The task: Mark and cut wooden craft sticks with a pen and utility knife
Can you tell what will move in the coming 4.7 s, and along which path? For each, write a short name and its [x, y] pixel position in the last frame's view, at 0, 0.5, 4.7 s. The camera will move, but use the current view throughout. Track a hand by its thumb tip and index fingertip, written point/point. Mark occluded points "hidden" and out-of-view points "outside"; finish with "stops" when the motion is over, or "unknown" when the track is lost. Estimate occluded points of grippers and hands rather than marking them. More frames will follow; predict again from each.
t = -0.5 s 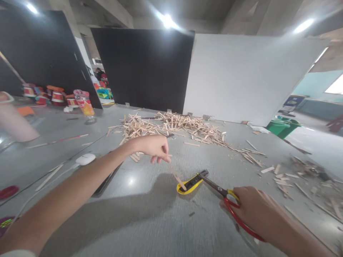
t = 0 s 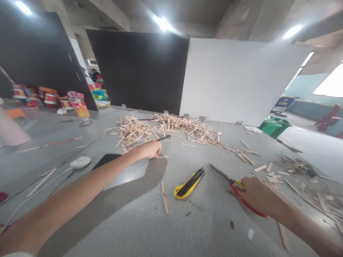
red and yellow scissors: [235, 185] [232, 178] [223, 165]
wooden craft stick: [162, 156] [176, 148] [195, 206]
black pen: [163, 138] [163, 138] [200, 147]
left hand: [162, 158]/[162, 153] [175, 157]/[174, 155] [196, 151]/[196, 162]
right hand: [232, 185]/[245, 195] [238, 183]/[240, 187] [230, 165]/[224, 174]

